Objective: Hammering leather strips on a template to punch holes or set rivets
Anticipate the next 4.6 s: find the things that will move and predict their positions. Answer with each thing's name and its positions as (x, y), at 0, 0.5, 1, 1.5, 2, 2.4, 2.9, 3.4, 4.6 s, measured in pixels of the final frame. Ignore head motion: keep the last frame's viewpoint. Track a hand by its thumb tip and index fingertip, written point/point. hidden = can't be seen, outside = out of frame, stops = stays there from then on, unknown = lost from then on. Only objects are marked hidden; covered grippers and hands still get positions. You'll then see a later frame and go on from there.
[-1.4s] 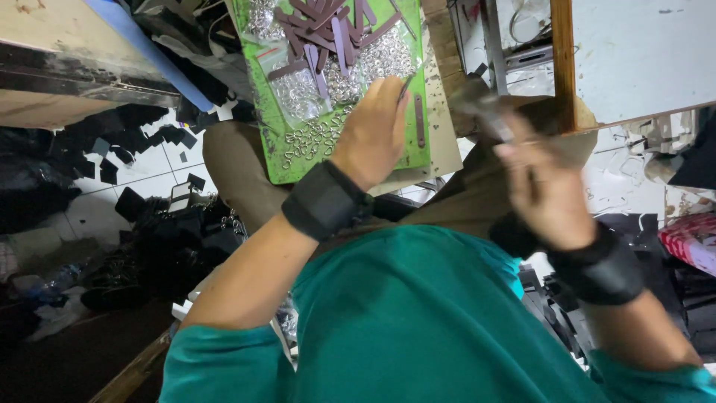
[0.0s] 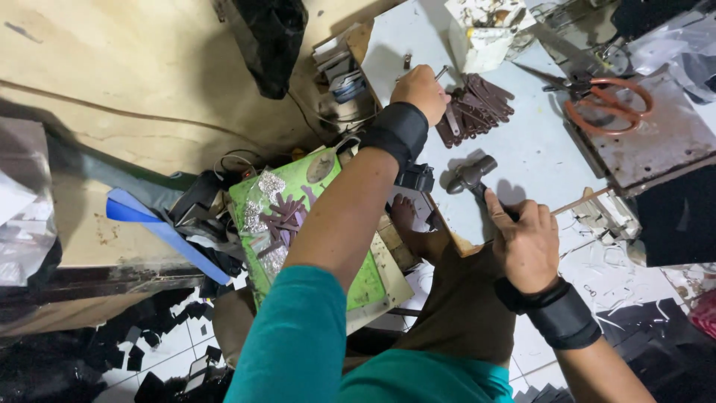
metal hammer with dark handle: (483, 197) (479, 203) (459, 221) stops
thin metal hole punch: (441, 73) (389, 94) (284, 236) (318, 253) (352, 271) (315, 252) (331, 257) (340, 254) (346, 256)
left hand: (443, 98)/(436, 101) (407, 112)/(392, 109) (288, 240)/(282, 250) (306, 233)/(306, 235) (366, 279)/(368, 280) (315, 254)/(323, 258) (339, 255)/(340, 252) (344, 255)/(346, 253) (347, 255)/(350, 257)
right hand: (501, 221)/(488, 188) (495, 214)/(485, 188) (456, 236)/(448, 212) (393, 260)/(389, 253) (364, 282)/(364, 275) (378, 274)/(372, 264) (366, 277)/(358, 266) stops

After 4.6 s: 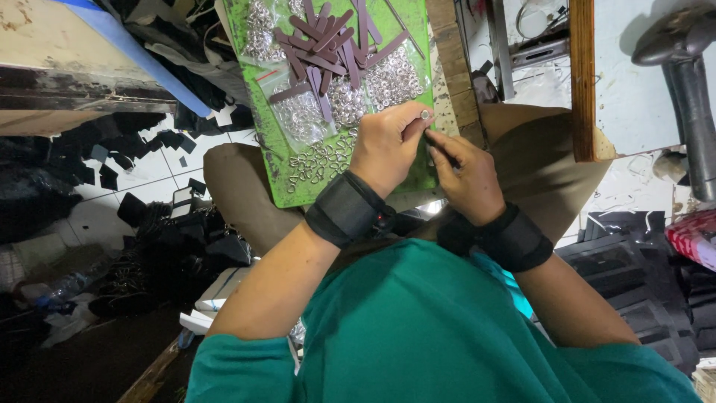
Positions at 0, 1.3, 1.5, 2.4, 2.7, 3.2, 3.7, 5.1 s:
metal hammer with dark handle: (689, 103) (670, 99) (668, 109) (454, 148) (473, 162) (446, 178) (499, 168) (496, 176)
thin metal hole punch: (424, 118) (421, 121) (418, 119) (420, 117) (421, 117) (411, 94) (390, 140) (417, 136)
brown leather strip: (430, 143) hidden hidden hidden hidden (410, 174) stops
left hand: (427, 117)/(431, 122) (418, 128)/(422, 116) (416, 127)/(417, 120) (420, 123)/(420, 122) (420, 121)/(417, 122) (417, 98)/(413, 109) (403, 143)/(407, 139) (422, 141)/(419, 144)
right hand: (433, 150)/(425, 130) (636, 130)/(667, 89) (657, 131)/(680, 96) (469, 162)/(462, 128) (475, 169)/(473, 136) (456, 191)/(451, 158) (498, 173)/(496, 141) (497, 185)/(496, 152)

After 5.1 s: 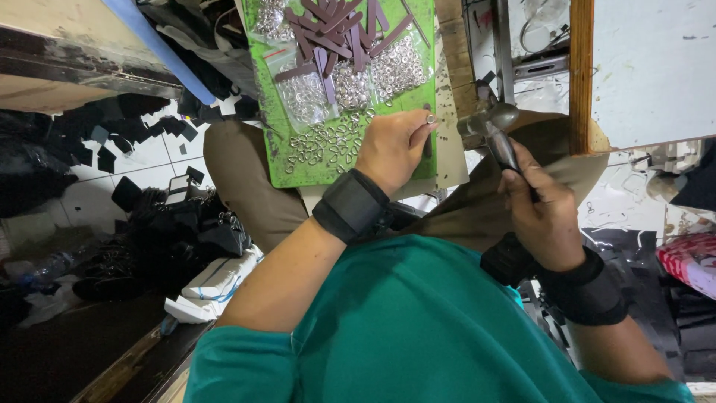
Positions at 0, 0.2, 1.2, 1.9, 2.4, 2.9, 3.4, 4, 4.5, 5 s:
metal hammer with dark handle: (507, 158) (507, 159) (503, 151) (458, 135) (510, 152) (503, 157) (501, 159) (500, 159) (495, 167) (494, 176)
thin metal hole punch: (430, 121) (430, 121) (438, 123) (421, 138) (422, 145) (427, 148) stops
left hand: (433, 127)/(431, 130) (433, 126)/(427, 134) (435, 126)/(433, 129) (424, 141)/(428, 140) (423, 154)/(428, 142) (424, 158)/(426, 156) (423, 159)/(425, 159) (427, 155)/(427, 155) (426, 156)/(430, 152) (428, 149)/(433, 145)
right hand: (505, 172)/(506, 140) (506, 171)/(507, 138) (510, 182)/(506, 168) (460, 151)/(453, 121) (514, 172)/(513, 143) (505, 177)/(506, 142) (503, 179)/(506, 141) (503, 179)/(506, 143) (501, 188)/(501, 153) (502, 199)/(499, 162)

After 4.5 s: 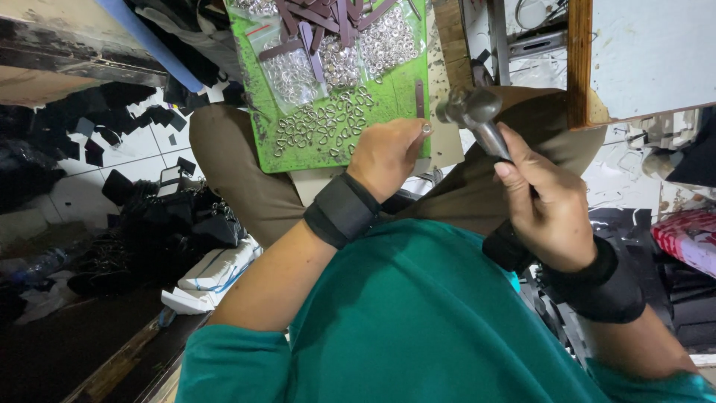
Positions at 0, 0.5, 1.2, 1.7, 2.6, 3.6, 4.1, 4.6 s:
metal hammer with dark handle: (493, 146) (493, 155) (477, 156) (456, 123) (677, 59) (697, 14) (684, 23) (678, 21)
thin metal hole punch: (425, 129) (426, 126) (429, 130) (431, 132) (394, 89) outside outside outside
left hand: (421, 137)/(425, 133) (424, 130)/(428, 126) (417, 143)/(433, 126) (428, 137)/(431, 133) (397, 94)/(398, 96) (505, 1)/(490, 18) outside outside
right hand: (500, 168)/(500, 130) (501, 179)/(498, 140) (495, 185)/(484, 147) (462, 143)/(465, 135) (675, 95)/(691, 50) (689, 49)/outside (668, 65)/outside (671, 48)/outside

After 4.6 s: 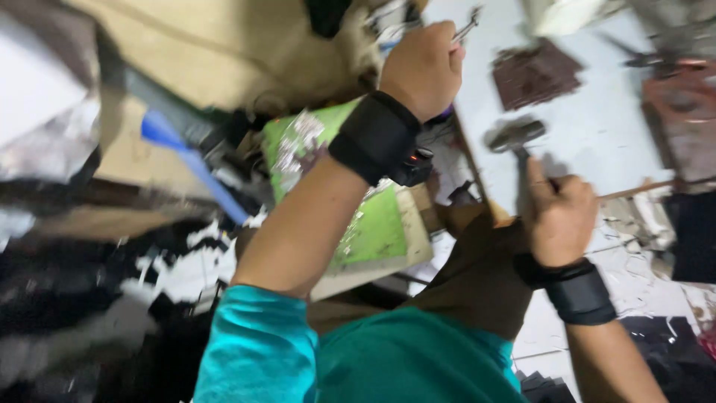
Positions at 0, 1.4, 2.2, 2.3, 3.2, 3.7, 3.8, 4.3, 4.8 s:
metal hammer with dark handle: (526, 170) (535, 182) stops
thin metal hole punch: (461, 34) (339, 168) (370, 209) (362, 196) (378, 198) (384, 200) stops
left hand: (456, 51)/(444, 58) (345, 179)/(334, 175) (372, 211)/(379, 217) (357, 197)/(368, 205) (381, 202)/(384, 201) (387, 204)/(387, 205) stops
right hand: (532, 183)/(532, 156) (426, 220)/(424, 209) (402, 228)/(399, 219) (400, 228)/(396, 219) (393, 224)/(388, 215) stops

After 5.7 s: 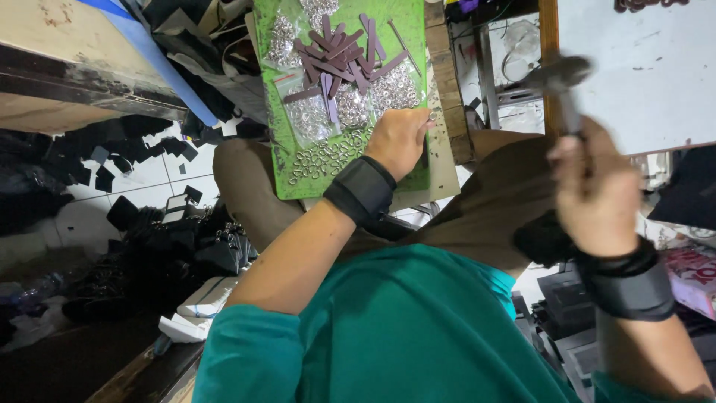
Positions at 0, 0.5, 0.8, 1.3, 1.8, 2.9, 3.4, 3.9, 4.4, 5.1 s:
metal hammer with dark handle: (572, 121) (473, 135) (471, 135) (447, 176) (474, 168) (466, 172) (466, 172) (465, 172) (489, 153) (475, 141)
thin metal hole punch: (430, 115) (430, 120) (429, 121) (424, 115) (403, 119) (426, 131) (425, 131) (427, 132) (429, 134) (432, 135)
left hand: (425, 123)/(419, 130) (430, 124)/(418, 133) (428, 124)/(417, 133) (424, 118)/(414, 125) (412, 126)/(410, 126) (431, 138)/(430, 138) (430, 139)/(430, 138) (430, 139)/(426, 139) (429, 141)/(421, 147) (430, 142)/(424, 146)
right hand: (569, 139)/(577, 109) (479, 152)/(468, 114) (471, 155)/(467, 144) (453, 194)/(448, 163) (477, 184)/(476, 156) (469, 186)/(466, 158) (467, 186)/(464, 158) (467, 187)/(464, 158) (489, 170)/(487, 140) (480, 161)/(480, 166)

